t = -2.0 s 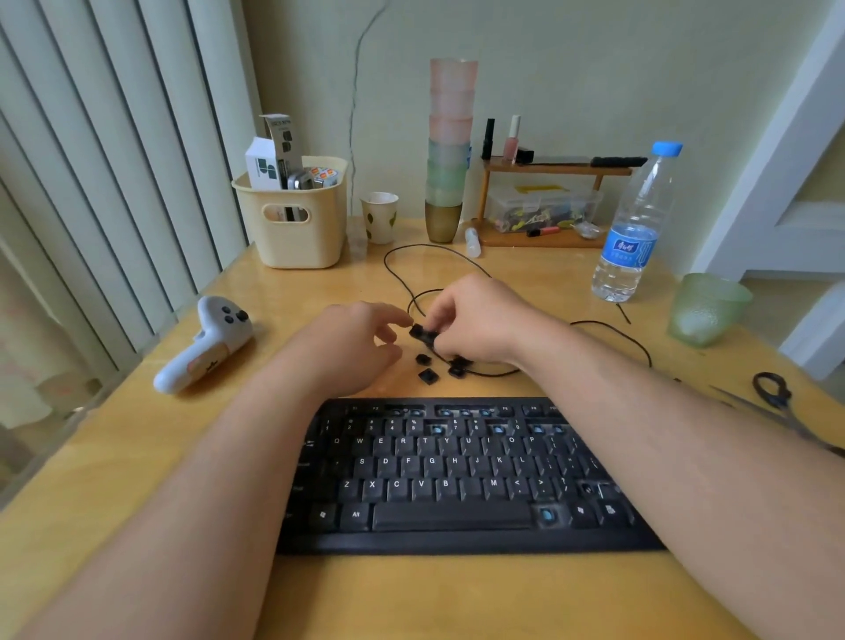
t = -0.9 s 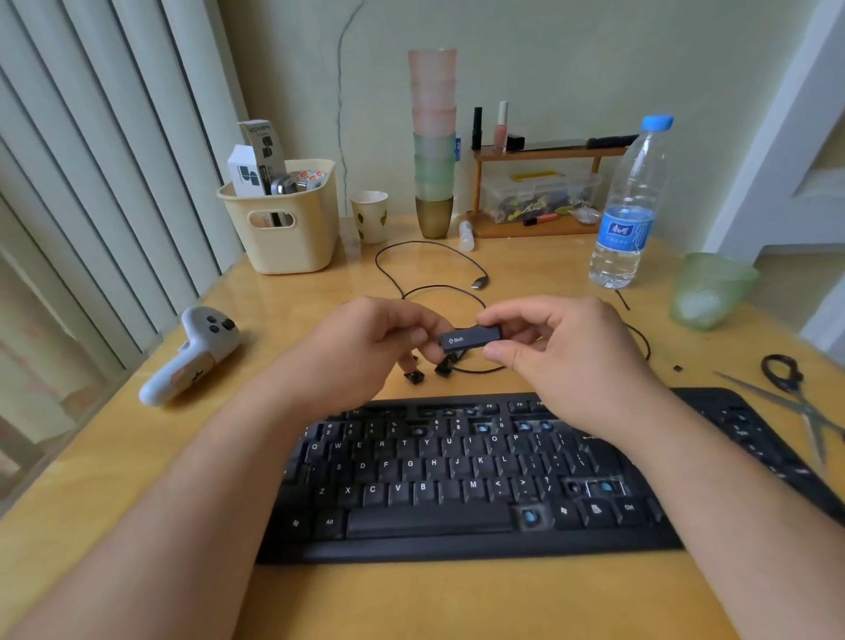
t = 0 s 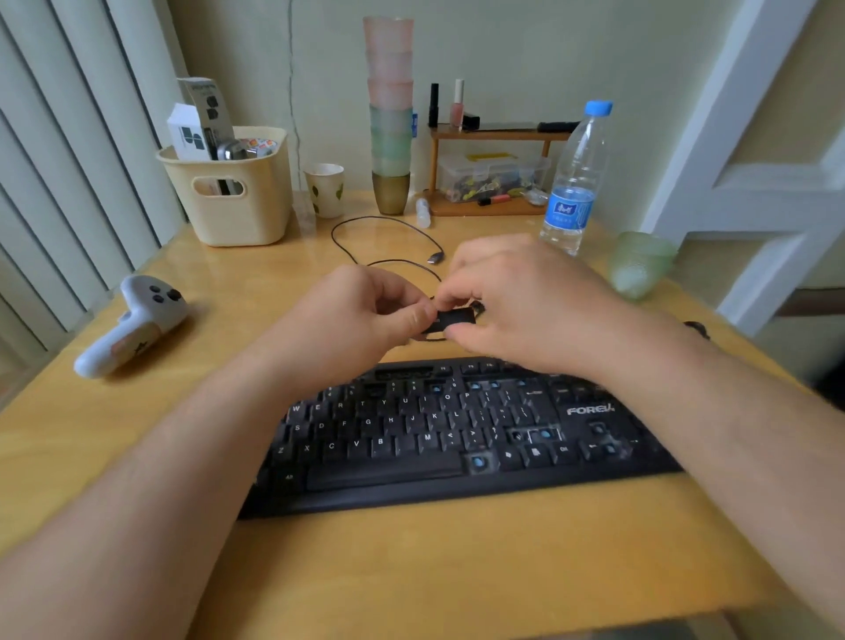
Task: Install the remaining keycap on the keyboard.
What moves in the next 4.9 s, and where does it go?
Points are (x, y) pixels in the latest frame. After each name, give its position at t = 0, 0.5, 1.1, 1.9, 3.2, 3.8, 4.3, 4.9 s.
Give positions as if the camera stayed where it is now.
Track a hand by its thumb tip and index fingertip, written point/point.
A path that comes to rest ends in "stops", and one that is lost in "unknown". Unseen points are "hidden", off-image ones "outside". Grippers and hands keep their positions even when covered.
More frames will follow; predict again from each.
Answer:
long black Shift keycap: (453, 318) (553, 423) (547, 407) (529, 426) (538, 432) stops
left hand: (435, 304)/(430, 327) (490, 391)/(522, 385) (516, 406)/(526, 393) (488, 400)/(514, 392) (526, 445)/(519, 440) (514, 429)/(543, 427) (395, 313)/(413, 317) (328, 332)/(348, 322)
right hand: (441, 325)/(437, 313) (551, 437)/(545, 421) (564, 414)/(545, 412) (537, 426)/(539, 422) (543, 427)/(567, 418) (539, 424)/(573, 409) (423, 333)/(421, 330) (357, 334)/(344, 333)

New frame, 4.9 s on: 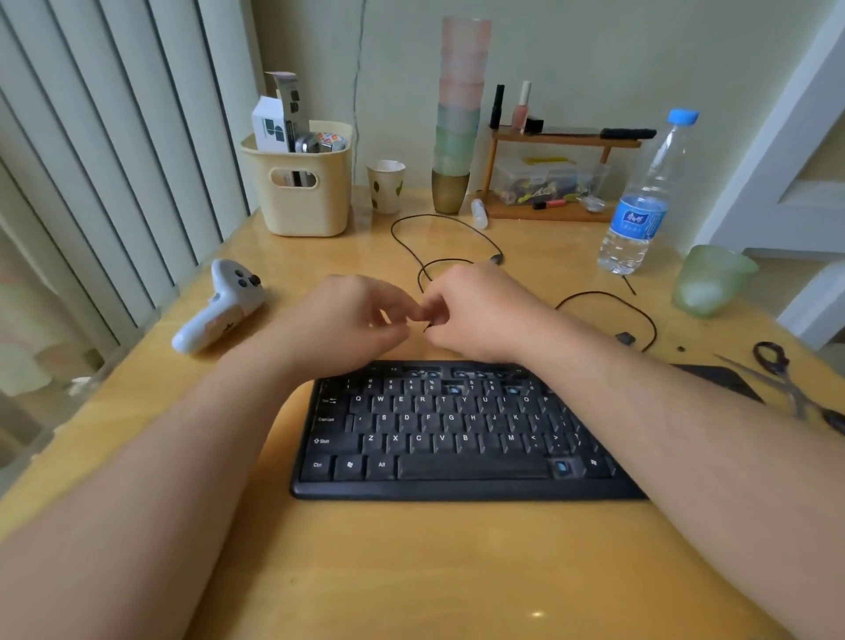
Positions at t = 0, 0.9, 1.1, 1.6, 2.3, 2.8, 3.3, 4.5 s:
small black keycap: hidden (458, 308) (460, 308) (451, 309) (451, 314) (457, 343) (453, 383) hidden
left hand: (408, 326)/(426, 318) (460, 331)/(446, 320) (454, 311)/(451, 319) (434, 294)/(446, 301) (442, 319)/(437, 312) (430, 329)/(433, 321) (435, 365)/(432, 367) (452, 377)/(442, 374)
right hand: (432, 330)/(418, 328) (466, 326)/(458, 304) (469, 322)/(458, 303) (453, 329)/(438, 290) (450, 329)/(436, 307) (462, 357)/(462, 347) (456, 392)/(452, 380) (455, 390)/(453, 368)

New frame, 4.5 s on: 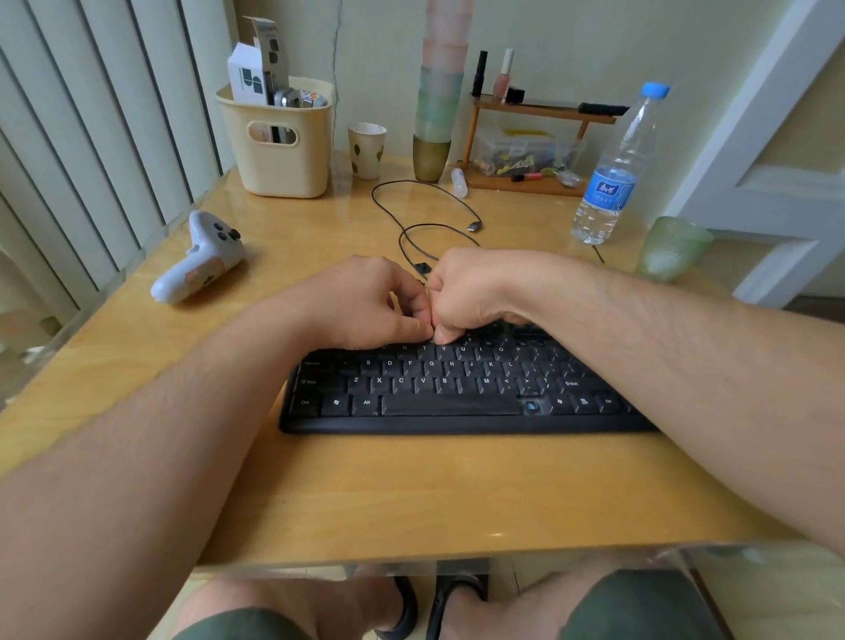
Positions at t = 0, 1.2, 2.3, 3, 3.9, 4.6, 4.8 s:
small black keycap: hidden hidden (442, 269) (440, 269) (415, 280) (392, 319) (392, 320)
left hand: (432, 328)/(424, 325) (406, 279)/(394, 283) (441, 284)/(438, 268) (441, 286)/(436, 259) (414, 290)/(413, 277) (376, 282)/(376, 281) (381, 282)/(380, 278)
right hand: (435, 341)/(433, 321) (409, 276)/(409, 283) (446, 271)/(434, 258) (439, 270)/(441, 267) (412, 292)/(415, 282) (393, 323)/(399, 317) (398, 322)/(404, 313)

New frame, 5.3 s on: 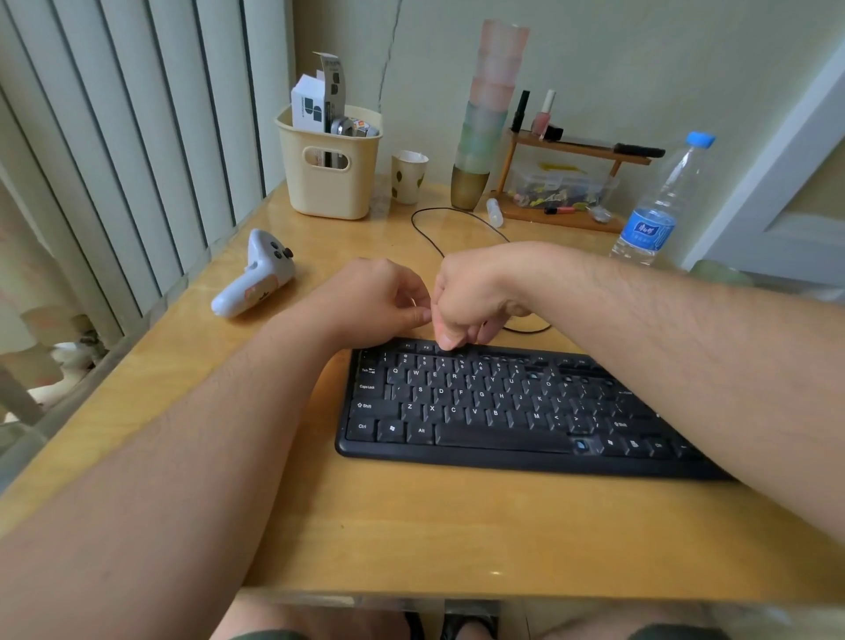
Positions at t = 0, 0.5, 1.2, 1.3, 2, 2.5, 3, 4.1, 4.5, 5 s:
small black keycap: hidden hidden (492, 324) (490, 319) (496, 314) (500, 309) (497, 304) (494, 352) (490, 354) (487, 355)
left hand: (432, 313)/(427, 307) (430, 314)/(427, 313) (456, 332)/(442, 336) (453, 341)/(440, 340) (475, 310)/(474, 288) (495, 326)/(498, 299) (494, 318)/(489, 303) (431, 302)/(439, 299) stops
right hand: (450, 342)/(444, 338) (455, 325)/(456, 323) (488, 320)/(492, 319) (485, 326)/(497, 326) (484, 310)/(490, 309) (502, 310)/(495, 309) (502, 306)/(497, 298) (494, 354)/(498, 350) (486, 358)/(494, 355) (489, 348)/(497, 345)

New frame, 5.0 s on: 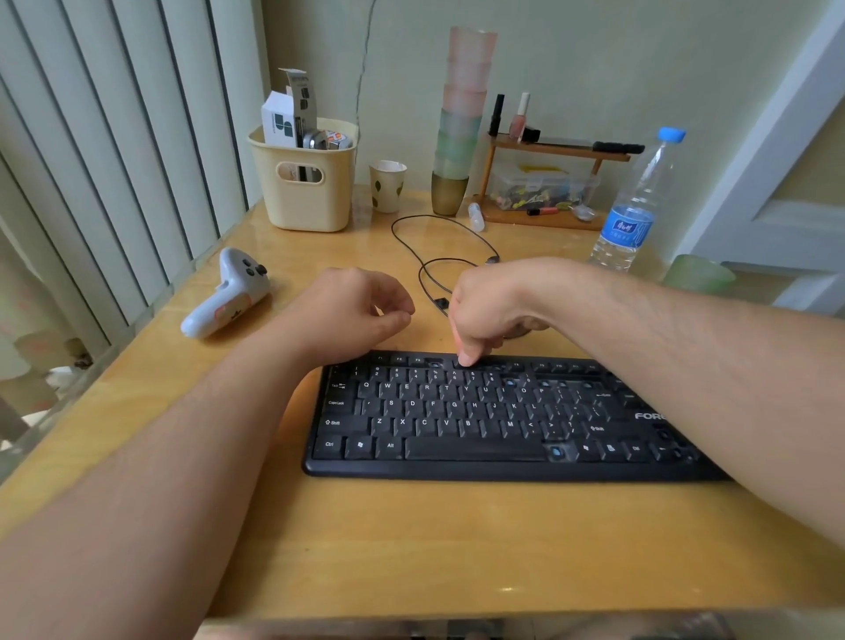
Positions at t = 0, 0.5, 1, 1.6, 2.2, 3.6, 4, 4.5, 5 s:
small black keycap: hidden hidden (465, 313) (462, 297) (471, 294) (457, 313) (475, 325) (483, 363) (483, 364)
left hand: (407, 314)/(412, 312) (425, 333)/(419, 331) (426, 323)/(415, 323) (435, 316)/(432, 311) (466, 312)/(453, 299) (454, 326)/(456, 311) (468, 343)/(460, 312) (429, 301)/(412, 303) (431, 289)/(406, 317)
right hand: (465, 356)/(474, 352) (469, 352)/(485, 338) (466, 322)/(466, 313) (466, 298)/(449, 287) (474, 315)/(456, 294) (462, 319)/(460, 317) (480, 327)/(484, 324) (484, 367)/(489, 364) (484, 365)/(489, 361)

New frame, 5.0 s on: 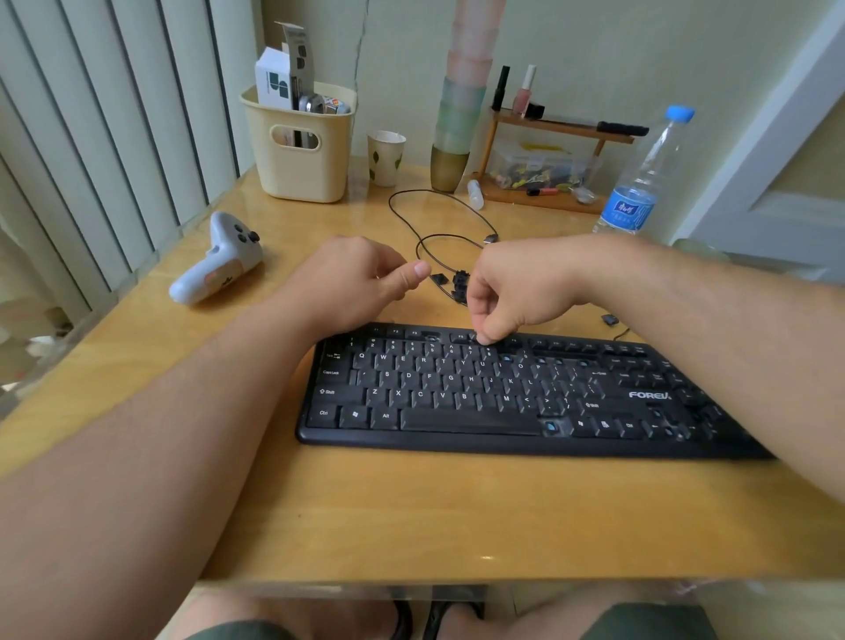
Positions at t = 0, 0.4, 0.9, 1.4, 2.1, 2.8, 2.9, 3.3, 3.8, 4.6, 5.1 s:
left hand: (430, 261)/(403, 290) (433, 262)/(413, 289) (431, 262)/(412, 290) (420, 284)/(414, 287) (431, 289)/(427, 290) (475, 285)/(464, 296) (472, 289)/(462, 289) (475, 297)/(465, 308) (477, 297)/(475, 321) (456, 287)/(462, 309) (467, 281)/(460, 302)
right hand: (482, 341)/(486, 337) (481, 340)/(484, 330) (480, 322)/(487, 306) (495, 303)/(507, 294) (479, 291)/(473, 293) (482, 288)/(475, 285) (481, 291)/(478, 283) (485, 277)/(481, 268) (475, 274)/(481, 262) (479, 300)/(472, 286) (480, 292)/(473, 290)

